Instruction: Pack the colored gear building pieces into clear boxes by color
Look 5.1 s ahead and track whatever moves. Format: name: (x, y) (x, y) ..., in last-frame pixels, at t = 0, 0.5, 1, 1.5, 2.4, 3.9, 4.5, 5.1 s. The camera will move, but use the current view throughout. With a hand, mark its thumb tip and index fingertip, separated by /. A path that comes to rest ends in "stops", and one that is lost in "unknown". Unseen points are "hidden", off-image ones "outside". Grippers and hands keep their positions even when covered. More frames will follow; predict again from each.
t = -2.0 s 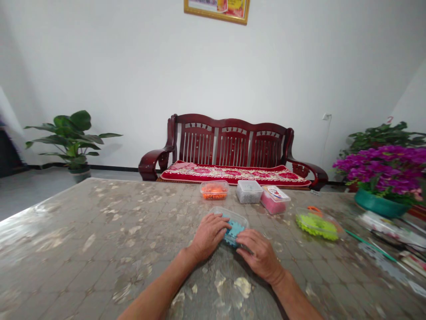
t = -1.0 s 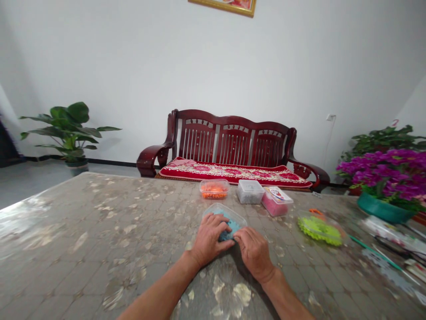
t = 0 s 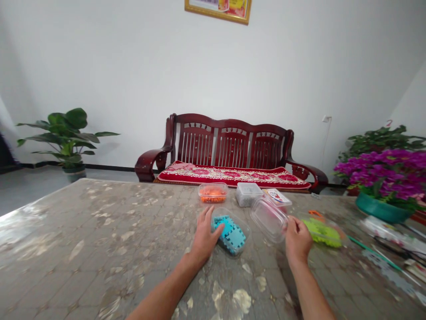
clear plastic box: (228, 235) (229, 232) (226, 217) (228, 216) (260, 220) (239, 234) (237, 235) (234, 236)
clear plastic lid: (270, 219) (268, 230) (268, 230) (268, 230) hidden (271, 232) (267, 226) (236, 229)
blue gear building pieces: (230, 234) (227, 230) (225, 224) (222, 246) (216, 249) (196, 239) stops
left hand: (219, 224)/(213, 208) (211, 216)/(214, 220) (213, 211)/(212, 203) (212, 212)/(212, 203) (224, 242)/(228, 227) (219, 219)/(217, 217) (217, 219)/(220, 221) (214, 214)/(220, 218)
right hand: (289, 218)/(286, 218) (250, 230)/(244, 239) (245, 227)/(244, 213) (244, 230)/(249, 210) (267, 228)/(274, 217) (270, 230)/(281, 223) (278, 223)/(277, 218) (258, 254)/(251, 252)

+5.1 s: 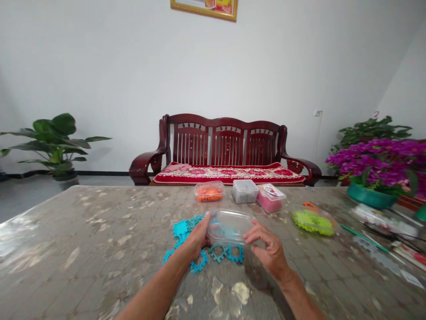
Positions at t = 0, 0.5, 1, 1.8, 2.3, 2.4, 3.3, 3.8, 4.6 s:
clear plastic box: (229, 231) (239, 238) (268, 235) (267, 237) (309, 252) (328, 259) (370, 274) stops
clear plastic lid: (231, 225) (239, 231) (267, 228) (266, 231) (308, 246) (327, 253) (371, 269) stops
blue gear building pieces: (192, 238) (192, 238) (192, 238) (192, 238) (196, 235) (195, 235) (195, 229) (189, 231) (192, 232)
clear plastic box: (314, 222) (314, 222) (314, 222) (314, 222) (314, 222) (314, 222) (306, 224) (249, 228) (244, 231)
clear plastic lid: (315, 216) (315, 216) (315, 216) (315, 216) (315, 216) (315, 216) (306, 218) (249, 220) (244, 223)
green gear building pieces: (313, 222) (313, 222) (313, 222) (313, 222) (313, 222) (313, 222) (304, 222) (248, 227) (245, 230)
left hand: (211, 212)/(218, 215) (223, 222)/(229, 217) (252, 223)/(251, 207) (250, 223)/(248, 211) (231, 250)/(234, 233) (231, 249)/(234, 232) (213, 247)/(217, 228) (221, 248)/(226, 220) (245, 250)/(246, 223)
right hand: (254, 247)/(247, 246) (258, 228)/(253, 218) (280, 225)/(280, 216) (270, 222)/(275, 207) (265, 247)/(260, 229) (286, 253)/(277, 235) (297, 224)/(295, 224) (261, 231)/(248, 218) (258, 244)/(251, 239)

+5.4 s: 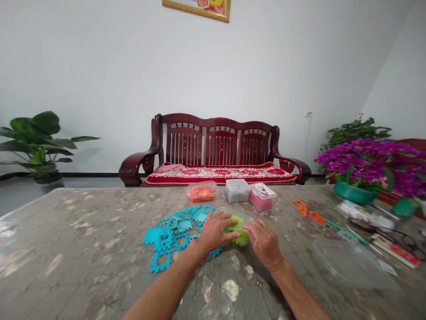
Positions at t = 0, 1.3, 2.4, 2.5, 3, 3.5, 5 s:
clear plastic box: (235, 231) (220, 211) (197, 198) (199, 205) (248, 223) (249, 230) (246, 229)
clear plastic lid: (235, 223) (261, 219) (259, 216) (263, 212) (250, 217) (250, 222) (246, 222)
green gear building pieces: (236, 230) (220, 211) (197, 240) stops
left hand: (238, 237)/(238, 224) (203, 205)/(203, 204) (176, 197)/(173, 197) (182, 196)/(180, 197) (228, 209)/(227, 209) (230, 208)/(231, 212) (238, 217)/(236, 207)
right hand: (247, 229)/(243, 232) (281, 220)/(278, 225) (274, 222)/(274, 216) (276, 221)/(277, 215) (273, 229)/(270, 226) (272, 239)/(264, 234) (249, 227)/(253, 214)

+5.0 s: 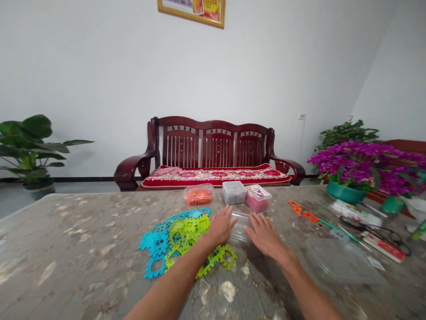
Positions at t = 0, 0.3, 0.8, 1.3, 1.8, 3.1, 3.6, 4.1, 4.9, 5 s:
clear plastic box: (242, 230) (245, 231) (290, 225) (293, 228) (310, 222) (340, 253) stops
clear plastic lid: (242, 223) (245, 224) (290, 218) (294, 221) (311, 216) (342, 247) stops
green gear building pieces: (193, 240) (193, 240) (193, 240) (203, 246) (204, 247) (204, 262) stops
clear plastic box: (198, 196) (198, 196) (198, 196) (198, 196) (198, 196) (198, 196) (199, 195) (202, 207) (208, 233) (208, 232)
clear plastic lid: (198, 190) (198, 190) (198, 190) (198, 190) (198, 190) (198, 190) (200, 190) (202, 202) (208, 227) (208, 227)
orange gear building pieces: (198, 196) (198, 196) (198, 196) (198, 196) (198, 196) (198, 196) (201, 197) (203, 208) (207, 233) (208, 232)
left hand: (234, 218)/(232, 208) (222, 254)/(221, 232) (213, 268)/(225, 246) (204, 243)/(207, 227) (204, 244)/(207, 227) (188, 213)/(193, 205) (192, 191)/(188, 190) unknown
right hand: (245, 228)/(249, 215) (239, 237)/(230, 224) (289, 234)/(275, 219) (280, 225)/(276, 219) (298, 227)/(292, 221) (239, 231)/(233, 230) (240, 235)/(234, 234) (240, 230)/(236, 229) (228, 221)/(226, 214) (229, 219)/(226, 211)

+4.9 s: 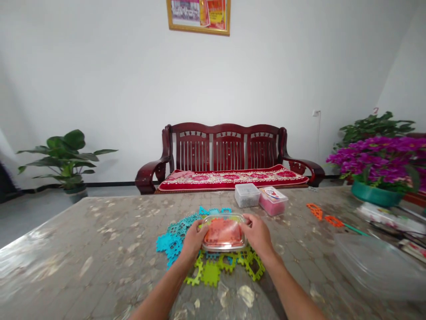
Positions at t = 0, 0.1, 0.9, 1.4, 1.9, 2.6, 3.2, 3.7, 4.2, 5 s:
clear plastic box: (223, 235) (223, 234) (224, 237) (224, 235) (226, 238) (212, 218) (204, 210) (235, 221) (272, 242) (266, 243)
clear plastic lid: (223, 229) (223, 229) (223, 231) (223, 229) (228, 213) (256, 216) (256, 216) (270, 205) (272, 236) (265, 237)
orange gear building pieces: (223, 235) (223, 234) (222, 236) (223, 237) (225, 236) (212, 219) (212, 239) stops
left hand: (211, 225)/(208, 222) (212, 227)/(209, 221) (204, 216)/(213, 220) (209, 215)/(215, 218) (217, 225)/(215, 222) (196, 211)/(199, 202) (187, 208)/(191, 194) (218, 214)/(222, 213) unknown
right hand: (243, 224)/(241, 216) (243, 221)/(240, 213) (241, 215)/(240, 218) (232, 222)/(231, 213) (247, 210)/(246, 206) (265, 218)/(266, 217) (264, 219)/(266, 218) (279, 208)/(279, 200) (282, 229)/(277, 221) (277, 228)/(272, 228)

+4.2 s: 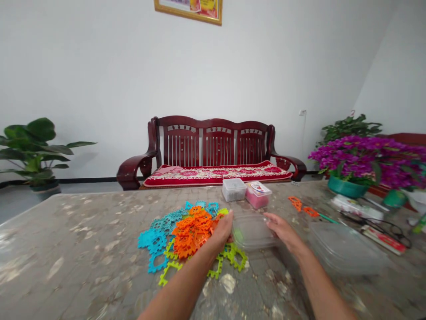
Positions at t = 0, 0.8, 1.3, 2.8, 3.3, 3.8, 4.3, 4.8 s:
clear plastic box: (255, 234) (249, 235) (247, 229) (364, 234) (368, 228) (364, 233) stops
clear plastic lid: (256, 228) (249, 229) (247, 223) (365, 228) (369, 222) (365, 226) stops
right hand: (265, 221)/(261, 214) (261, 220)/(256, 220) (260, 235)/(255, 221) (333, 243)/(326, 221) (348, 245)/(335, 231) (346, 247)/(337, 232) (340, 262)/(331, 249) (316, 256)/(312, 241)

